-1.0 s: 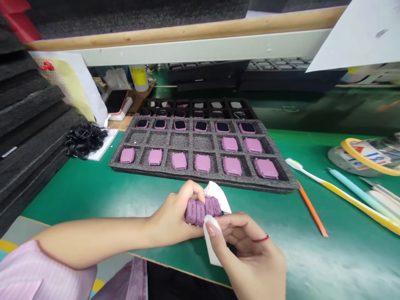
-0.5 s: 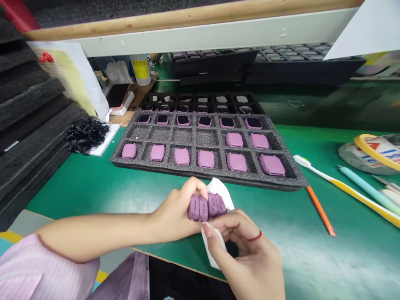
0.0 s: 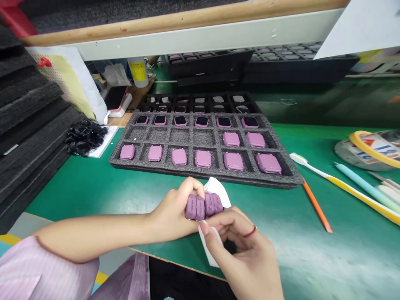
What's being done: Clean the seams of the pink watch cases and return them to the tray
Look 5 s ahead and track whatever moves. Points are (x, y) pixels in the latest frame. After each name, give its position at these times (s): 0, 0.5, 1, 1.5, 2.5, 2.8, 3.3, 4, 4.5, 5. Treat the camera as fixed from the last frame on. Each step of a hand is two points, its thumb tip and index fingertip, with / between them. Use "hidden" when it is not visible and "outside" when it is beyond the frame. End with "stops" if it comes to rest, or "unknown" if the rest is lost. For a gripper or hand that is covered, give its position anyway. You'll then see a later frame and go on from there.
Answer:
stack of pink watch cases: (203, 206) (204, 204) (203, 205) (204, 207) (201, 203) (200, 204) (201, 207) (193, 203) (204, 210) (201, 215)
white cleaning block: (209, 244) (209, 242) (216, 232) (211, 236) (321, 223) (316, 189) stops
white wiping cloth: (217, 191) (217, 191) (217, 191) (217, 191) (217, 191) (217, 191) (209, 190) (197, 206) (226, 179) (215, 194)
left hand: (215, 224)/(199, 198) (213, 224)/(199, 199) (216, 222)/(199, 198) (214, 224)/(198, 200) (216, 227)/(196, 197) (217, 230)/(196, 197) (216, 232)/(197, 197) (221, 232)/(202, 200) (224, 242)/(198, 202) (219, 249)/(194, 204)
right hand: (205, 220)/(206, 232) (205, 222)/(206, 235) (209, 217)/(210, 224) (207, 217)/(210, 232) (296, 197)/(300, 197) (241, 196)/(234, 184) (220, 185)/(213, 192) (203, 205)/(200, 211) (222, 174)/(224, 179) (213, 183)/(213, 191)

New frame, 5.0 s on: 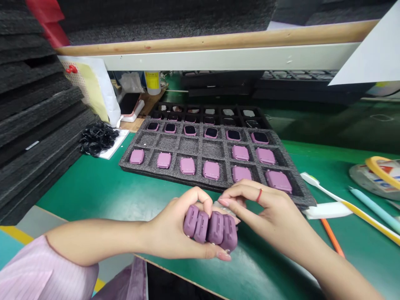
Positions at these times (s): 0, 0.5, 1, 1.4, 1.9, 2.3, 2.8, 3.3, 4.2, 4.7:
stack of pink watch cases: (210, 227) (210, 234) (210, 232) (209, 230) (213, 224) (204, 218) (207, 225) (206, 224) (211, 226) (210, 225)
white wiping cloth: (223, 207) (238, 211) stops
orange plastic stick: (331, 234) (331, 234) (331, 234) (331, 234) (331, 234) outside outside outside (263, 286) (261, 288)
left hand: (228, 264)/(203, 215) (224, 257)/(206, 220) (220, 248)/(207, 221) (220, 245)/(210, 216) (228, 245)/(234, 217) (222, 240)/(221, 208) (216, 242)/(222, 219) (219, 246)/(218, 219) (226, 245)/(225, 219) (224, 245)/(224, 219)
right hand: (223, 195)/(222, 204) (234, 185)/(215, 197) (233, 192)/(204, 198) (231, 208)/(199, 195) (195, 231)/(196, 184) (294, 197)/(275, 206) outside outside (240, 257)/(240, 259) (241, 261)/(239, 262)

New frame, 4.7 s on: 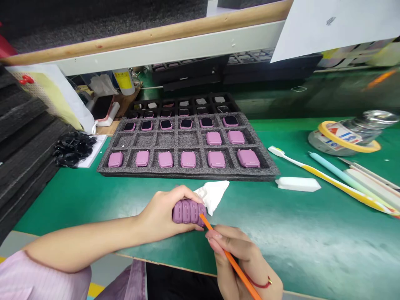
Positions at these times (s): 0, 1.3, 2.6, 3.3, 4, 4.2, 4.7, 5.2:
orange plastic stick: (231, 258) (228, 255) (229, 260) (224, 260) (225, 261) (247, 253) (230, 257) (227, 262)
right hand: (216, 239)/(210, 240) (215, 238)/(213, 239) (215, 243)/(213, 246) (212, 240)/(206, 246) (213, 240)/(208, 247) (230, 239)/(225, 239) (217, 242)/(214, 240) (216, 243)/(209, 248)

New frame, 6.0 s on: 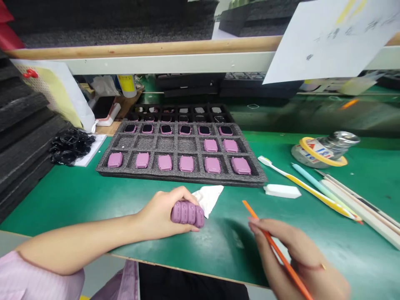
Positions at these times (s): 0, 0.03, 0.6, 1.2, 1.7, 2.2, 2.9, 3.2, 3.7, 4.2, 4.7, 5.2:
stack of pink watch cases: (188, 214) (187, 214) (182, 210) (178, 205) (174, 211) (173, 209) (182, 209) (180, 211) (177, 210) (170, 200) stops
orange plastic stick: (277, 249) (282, 246) (283, 209) stops
yellow and white toothbrush: (308, 188) (308, 188) (292, 179) (261, 206) (298, 175) (303, 179) stops
left hand: (199, 233)/(195, 207) (199, 232)/(194, 206) (196, 229)/(198, 200) (192, 224)/(190, 181) (185, 225)/(188, 185) (188, 223)/(187, 189) (198, 248)/(200, 190) (196, 251)/(198, 213) (195, 237)/(192, 198) (176, 190)/(193, 195) (169, 185)/(195, 198) (163, 185)/(198, 206)
right hand: (254, 231)/(249, 227) (257, 229)/(250, 223) (296, 174)/(295, 179) (240, 213)/(229, 203) (279, 160)/(281, 167) (182, 192)/(164, 172) (170, 220)/(184, 162) (170, 227)/(182, 164) (211, 195)/(203, 152) (181, 218)/(185, 200) (221, 175)/(222, 184) (178, 215)/(178, 183)

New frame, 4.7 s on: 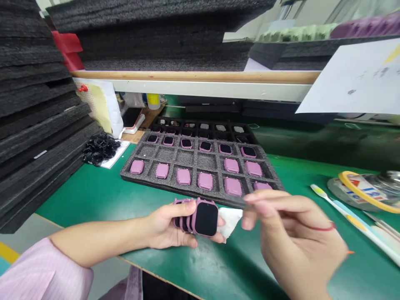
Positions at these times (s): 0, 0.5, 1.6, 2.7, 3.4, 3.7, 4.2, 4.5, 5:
stack of pink watch cases: (195, 217) (195, 217) (195, 216) (189, 214) (187, 212) (189, 212) (190, 213) (193, 218) (190, 211)
pink watch case: (206, 218) (205, 221) (207, 220) (215, 182) (205, 161) stops
clear protective film: hidden hidden hidden hidden hidden hidden (200, 213) (205, 210) (200, 194)
left hand: (195, 200)/(218, 218) (190, 200)/(223, 227) (194, 205)/(216, 209) (200, 204)/(209, 208) (193, 189)/(202, 214) (195, 191)/(204, 213) (195, 189)/(201, 214) (197, 193)/(211, 214) (194, 189)/(207, 207)
right hand: (252, 200)/(254, 211) (200, 233)/(205, 200) (235, 258)/(208, 237) (212, 187)/(214, 174) (191, 238)/(199, 215) (200, 217)/(201, 220) (198, 222)/(200, 223) (219, 206)/(224, 212) (210, 209)/(196, 193)

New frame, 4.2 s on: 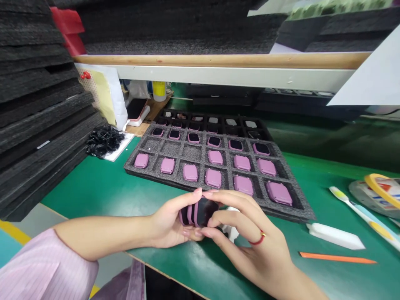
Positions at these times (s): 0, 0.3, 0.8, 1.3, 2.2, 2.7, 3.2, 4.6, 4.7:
pink watch case: (207, 212) (210, 220) (205, 210) (205, 217) (210, 220) (207, 219) (207, 218) (190, 152) (189, 152)
clear protective film: (209, 212) (216, 210) (210, 192) (206, 215) (226, 170) (231, 197) hidden hidden hidden
left hand: (204, 187)/(209, 214) (207, 191)/(221, 214) (203, 186)/(217, 206) (202, 189)/(219, 210) (206, 192)/(224, 214) (204, 193)/(222, 211) (202, 192)/(219, 208) (208, 198)/(208, 212) (207, 196)/(213, 212)
right hand: (206, 222)/(209, 223) (232, 207)/(237, 214) (220, 209)/(206, 190) (199, 232)/(204, 196) (239, 194)/(238, 179) (249, 225)/(243, 214) unknown

